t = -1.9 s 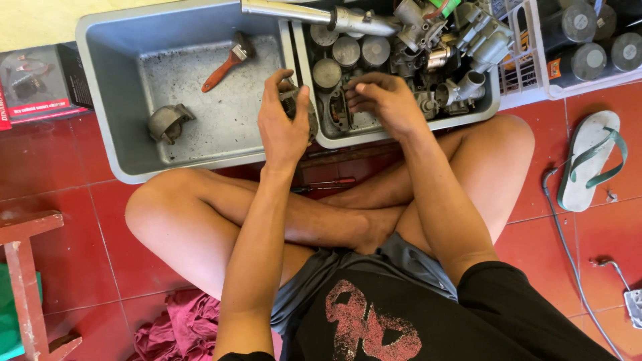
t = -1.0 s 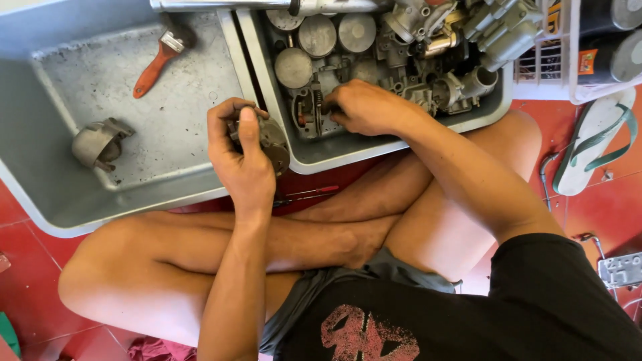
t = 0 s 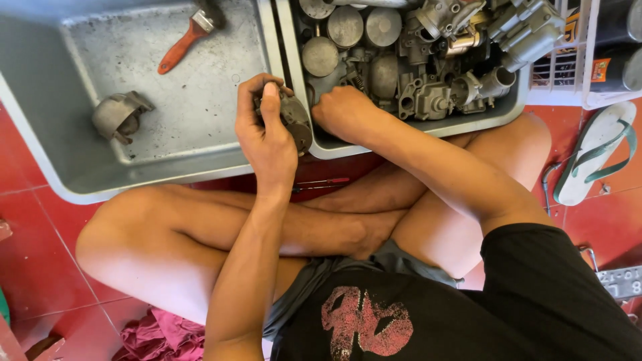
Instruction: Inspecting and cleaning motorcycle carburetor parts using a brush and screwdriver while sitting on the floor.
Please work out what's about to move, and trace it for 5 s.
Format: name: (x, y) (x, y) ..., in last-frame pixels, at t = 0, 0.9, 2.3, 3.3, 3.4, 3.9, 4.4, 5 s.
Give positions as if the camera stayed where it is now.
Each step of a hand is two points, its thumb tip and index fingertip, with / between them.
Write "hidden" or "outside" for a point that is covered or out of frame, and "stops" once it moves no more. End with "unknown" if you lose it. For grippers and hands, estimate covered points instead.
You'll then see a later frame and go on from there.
grey metal carburetor cover: (293, 119) (289, 133) (302, 134) (306, 144) stops
small metal screw: (312, 102) (321, 118) (300, 118) (299, 123) (299, 122) (300, 120) stops
left hand: (268, 84)/(283, 83) (248, 101)/(258, 97) (278, 106)/(275, 97) (282, 120)/(293, 112) (283, 122)/(296, 112) (286, 122)/(297, 110) (289, 124)/(300, 112) (284, 120)/(292, 112)
right hand: (325, 111)/(331, 117) (324, 119)/(323, 102) (306, 128)/(305, 116) (305, 135)/(303, 121) (305, 136)/(302, 121) (307, 134)/(305, 119) (309, 133)/(305, 115) (309, 133)/(308, 107)

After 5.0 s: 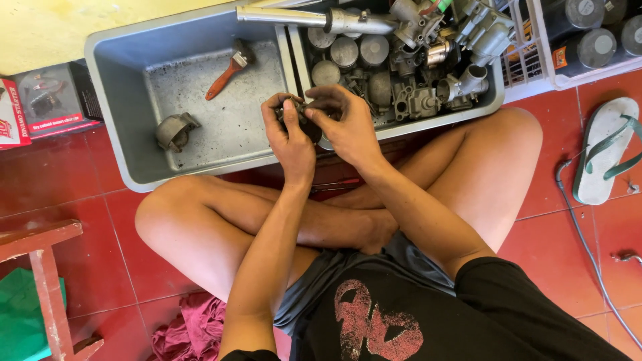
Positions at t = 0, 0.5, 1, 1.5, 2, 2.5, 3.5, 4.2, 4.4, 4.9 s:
grey metal carburetor cover: (306, 120) (306, 121) (306, 111) (323, 99) (324, 96) (309, 86) (315, 92) stops
left hand: (285, 101)/(292, 98) (286, 101)/(298, 97) (291, 104)/(295, 98) (311, 107)/(310, 104) (306, 106)/(303, 101) (286, 116)/(284, 115) (295, 114)/(292, 112) stops
right hand: (306, 114)/(305, 95) (309, 118)/(304, 107) (304, 111)/(304, 98) (322, 108)/(319, 96) (319, 107)/(317, 98) (300, 106)/(289, 98) (316, 109)/(310, 102) (309, 111)/(307, 107) stops

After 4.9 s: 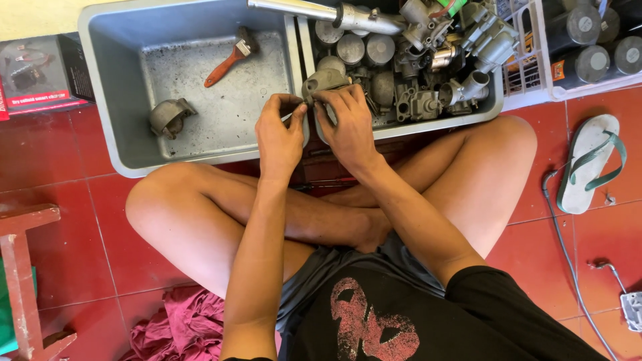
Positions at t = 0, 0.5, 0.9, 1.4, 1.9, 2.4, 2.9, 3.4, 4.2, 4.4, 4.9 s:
right hand: (316, 102)/(312, 95) (315, 99)/(315, 92) (318, 98)/(316, 93) (319, 101)/(318, 97) stops

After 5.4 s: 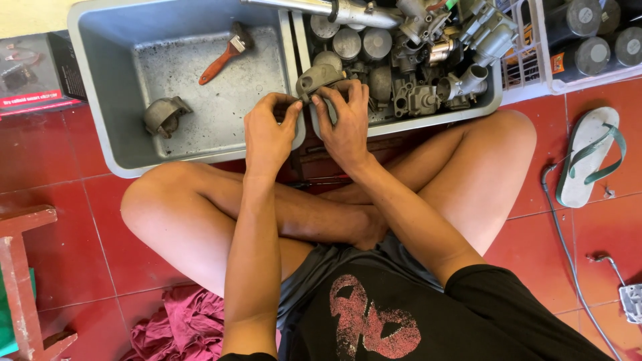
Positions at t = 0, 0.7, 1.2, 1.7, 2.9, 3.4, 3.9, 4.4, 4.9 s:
left hand: (297, 105)/(295, 105) (298, 104)/(297, 107) (294, 95)/(297, 110) (297, 95)/(301, 116) (292, 94)/(295, 118) (294, 90)/(297, 119) (307, 107)/(299, 107) (308, 108)/(299, 108) (300, 102)/(300, 107)

